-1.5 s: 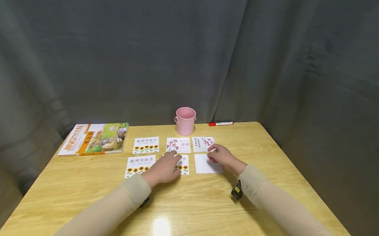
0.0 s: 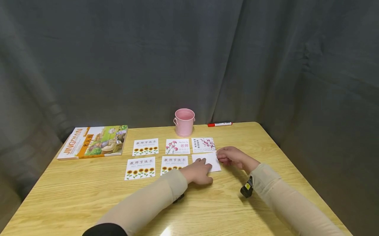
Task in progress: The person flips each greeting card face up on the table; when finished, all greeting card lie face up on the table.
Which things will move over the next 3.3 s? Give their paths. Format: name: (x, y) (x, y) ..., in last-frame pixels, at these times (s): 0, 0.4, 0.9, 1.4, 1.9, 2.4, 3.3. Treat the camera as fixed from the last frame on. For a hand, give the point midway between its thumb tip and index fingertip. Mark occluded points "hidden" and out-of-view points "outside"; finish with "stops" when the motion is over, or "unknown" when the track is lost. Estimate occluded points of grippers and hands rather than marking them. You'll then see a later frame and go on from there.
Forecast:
white greeting card with red calligraphy: (206, 162) (206, 161) (209, 155) (207, 148) (205, 147) (204, 164) (205, 150)
left hand: (214, 175) (216, 169) (206, 157) (198, 150) (193, 146) (199, 151) (193, 152)
right hand: (220, 154) (219, 155) (221, 152) (223, 147) (221, 148) (213, 153) (220, 152)

